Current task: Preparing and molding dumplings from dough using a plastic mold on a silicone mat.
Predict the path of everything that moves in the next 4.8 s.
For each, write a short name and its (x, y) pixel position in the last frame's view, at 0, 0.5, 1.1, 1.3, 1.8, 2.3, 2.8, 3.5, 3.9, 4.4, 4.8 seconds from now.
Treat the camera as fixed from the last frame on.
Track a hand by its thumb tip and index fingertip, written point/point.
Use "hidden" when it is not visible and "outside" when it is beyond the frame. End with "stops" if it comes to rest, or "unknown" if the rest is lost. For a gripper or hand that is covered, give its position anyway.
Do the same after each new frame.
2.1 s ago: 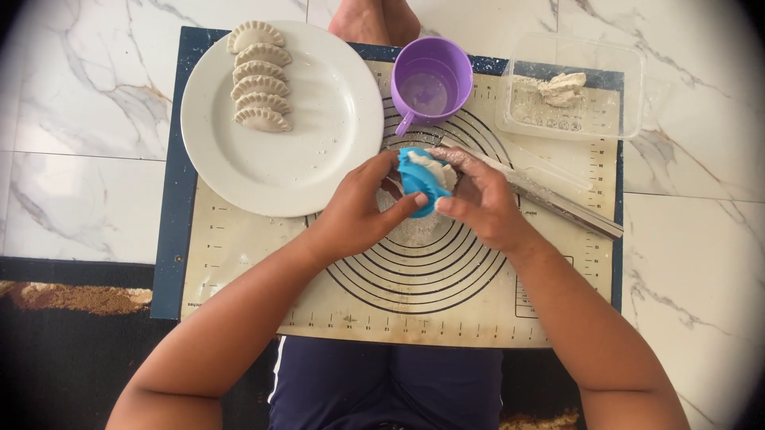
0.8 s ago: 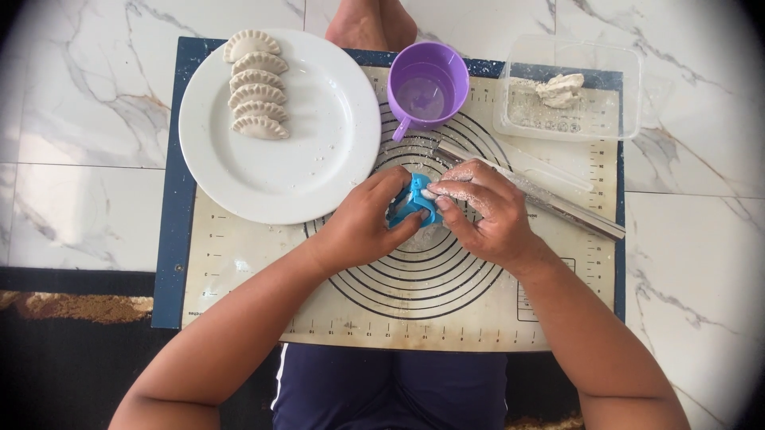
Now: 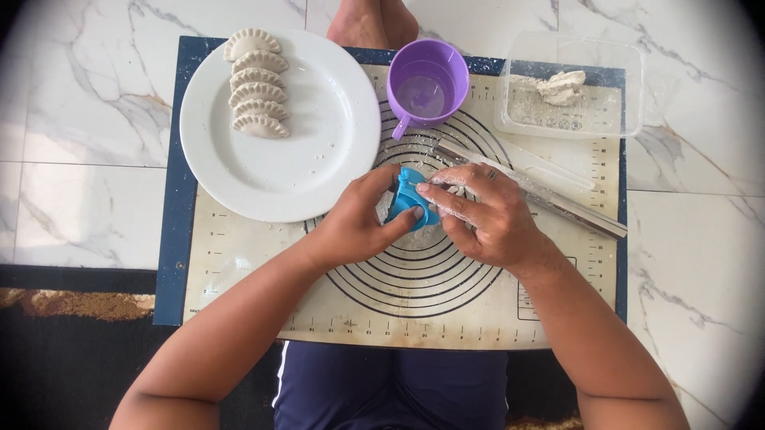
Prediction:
blue plastic dumpling mold: (412, 198) (399, 178) (366, 146) (357, 141) (362, 142) (359, 142) (359, 141) (353, 136) (350, 134) (354, 136) (358, 137)
white dumpling dough piece: hidden (401, 165) (362, 130) (351, 124) (358, 126) (353, 126) (353, 124) (346, 118) (343, 116) (347, 117) (351, 118)
white dough trimmings: (430, 209) (424, 217) (424, 217) (424, 217) (419, 205) (396, 219) (393, 207) (389, 219) (394, 214) (405, 216) hidden
left hand: (416, 210)/(416, 183) (407, 189)/(409, 170) (364, 153)/(368, 139) (358, 144)/(358, 129) (365, 145)/(363, 129) (364, 145)/(361, 132) (365, 144)/(362, 132) (359, 137)/(354, 123) (356, 135)/(351, 122) (361, 136)/(357, 122) (366, 136)/(361, 122)
right hand: (444, 209)/(418, 193) (436, 206)/(416, 187) (434, 207)/(433, 189) (434, 226)/(446, 185) (435, 200)/(434, 194) (406, 233)/(410, 195) (410, 208)/(398, 205) (392, 231)/(406, 183) (402, 223)/(394, 206) (409, 228)/(413, 185) (381, 215)/(399, 191)

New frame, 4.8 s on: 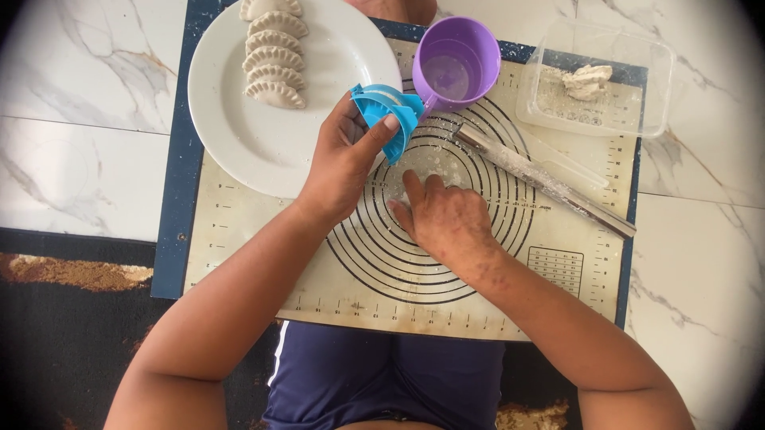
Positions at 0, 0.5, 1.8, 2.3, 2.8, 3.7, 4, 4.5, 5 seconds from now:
blue plastic dumpling mold: (388, 117) (379, 109) (376, 104) (377, 106) (361, 96) (366, 97) stops
white dumpling dough piece: (384, 96) (373, 91) (369, 83) (372, 86) (355, 74) (358, 77) stops
white dough trimmings: hidden hidden (422, 180) (421, 192) (418, 184) (423, 194) (425, 198) (423, 203) (419, 178)
left hand: (400, 117)/(393, 101) (389, 111)/(380, 93) (379, 109)/(378, 95) (380, 112)/(379, 96) (365, 100)/(363, 85) (370, 104)/(365, 95) stops
right hand: (395, 201)/(415, 178) (412, 195)/(421, 192) (424, 181)/(416, 169) (431, 215)/(413, 187) (417, 187)/(416, 169) (394, 228)/(387, 224) (434, 199)/(426, 192) (430, 206)/(421, 195) (422, 184)/(419, 171)

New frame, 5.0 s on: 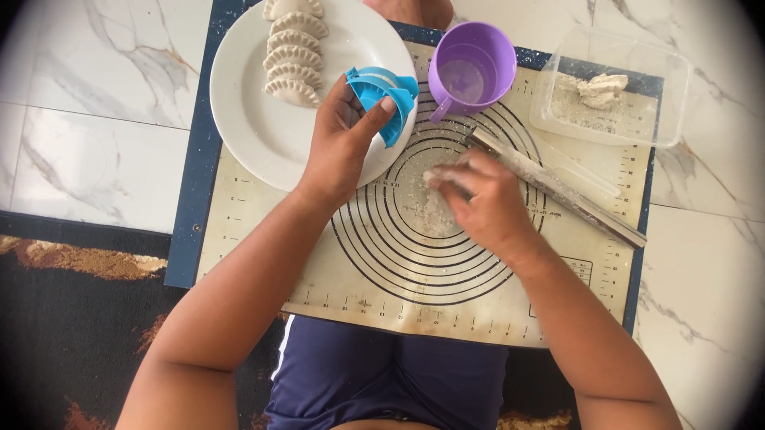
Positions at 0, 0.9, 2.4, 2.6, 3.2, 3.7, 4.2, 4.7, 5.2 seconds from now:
white dough trimmings: (430, 178) (458, 181) (462, 184) hidden hidden hidden (435, 213) (471, 182) (436, 196)
right hand: (433, 184)/(430, 172) (456, 185)/(452, 177) (478, 193)/(454, 184) (456, 187)/(471, 143) (453, 186)/(459, 178) (431, 193)/(425, 181) (426, 217)/(446, 201) (460, 182)/(474, 175) (433, 197)/(441, 186)

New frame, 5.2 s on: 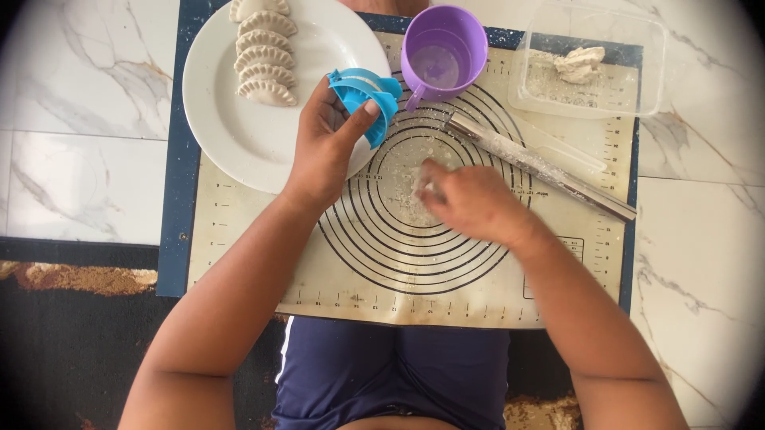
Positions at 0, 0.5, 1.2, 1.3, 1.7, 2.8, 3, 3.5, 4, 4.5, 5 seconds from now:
blue plastic dumpling mold: (367, 100) (364, 97) (364, 101) (365, 100) (367, 103) (402, 137) (407, 140) (428, 171) (443, 167) (445, 148) (450, 138)
white dumpling dough piece: (362, 81) (360, 78) (359, 81) (359, 82) (361, 85) (402, 127) (408, 133) (427, 167) (443, 163) (444, 150) (464, 140)
white dough trimmings: (427, 189) (469, 191) (467, 174) (465, 166) (464, 153) hidden hidden hidden hidden hidden hidden
left hand: (373, 108)/(368, 92) (371, 104)/(367, 90) (367, 106)/(364, 89) (367, 106)/(365, 88) (373, 104)/(364, 92) (406, 155)/(406, 125) (405, 160)/(408, 129) (416, 190)/(422, 164) (433, 187)/(435, 152) (441, 185)/(423, 169) (402, 131)/(398, 117)
right hand: (423, 190)/(432, 178) (466, 192)/(449, 179) (476, 169)/(447, 155) (480, 162)/(449, 158) (455, 150)/(453, 156) (463, 173)/(453, 167) (444, 172)/(446, 161) (448, 180)/(446, 173) (457, 183)/(463, 180) (457, 168)/(465, 174) (489, 148)/(475, 150)

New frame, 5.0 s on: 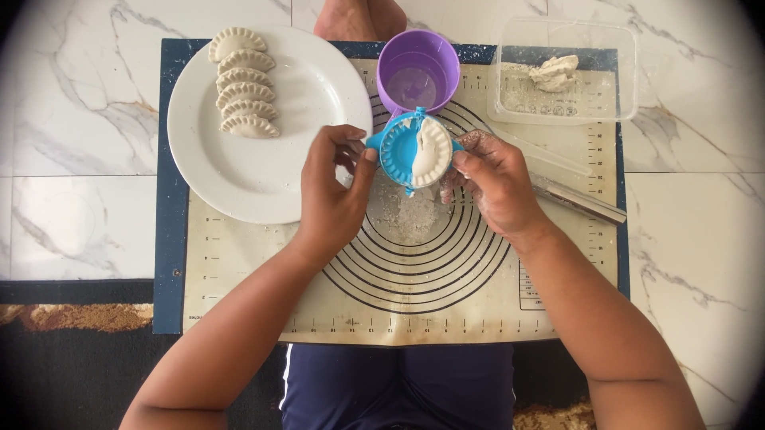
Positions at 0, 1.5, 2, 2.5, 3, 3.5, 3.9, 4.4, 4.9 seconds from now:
blue plastic dumpling mold: (415, 152) (384, 236) stops
white dumpling dough piece: (433, 152) (380, 147) (410, 184) (416, 189) (424, 171) (437, 168) (447, 166) (460, 163) (479, 168)
left hand: (370, 149)/(365, 136) (378, 161)/(366, 140) (412, 199)/(411, 175) (407, 194)/(407, 177) (402, 175)/(395, 149) (383, 162)/(388, 154) (385, 166)/(390, 160) (380, 160)/(388, 154) (379, 159)/(386, 154)
right hand: (459, 156)/(447, 160) (413, 208)/(416, 202) (428, 186)/(427, 178) (428, 187)/(425, 188) (436, 172)/(433, 164) (418, 202)/(428, 175) (422, 197)/(419, 182) (485, 130)/(446, 146) (481, 127)/(470, 172)

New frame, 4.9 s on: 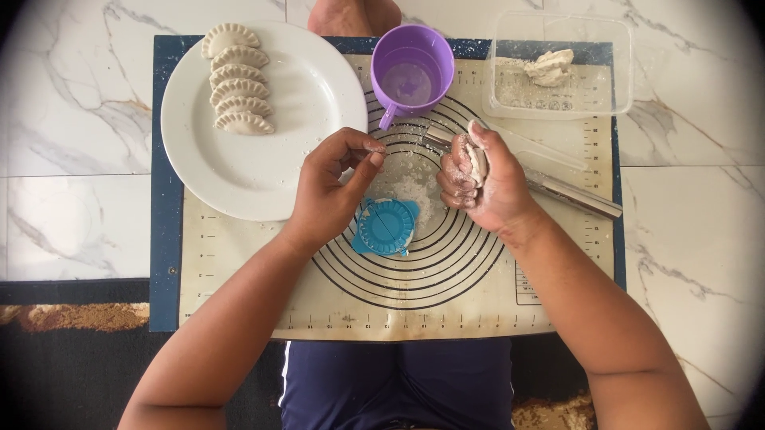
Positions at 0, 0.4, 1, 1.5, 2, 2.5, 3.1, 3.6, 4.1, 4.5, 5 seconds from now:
white dumpling dough piece: (475, 162) (462, 170) (453, 163) (466, 169) (457, 169) (443, 178) (446, 169) (427, 176) (469, 181) (604, 79) hidden
right hand: (476, 122)/(465, 167) (445, 136)/(445, 171) (451, 139)/(430, 134) (480, 120)/(461, 171) (450, 138)/(433, 154) (430, 161)/(424, 162) (449, 180)/(436, 161) (416, 184)/(412, 168) (477, 131)/(464, 192) (589, 75)/(597, 54) (530, 89)/(535, 50)

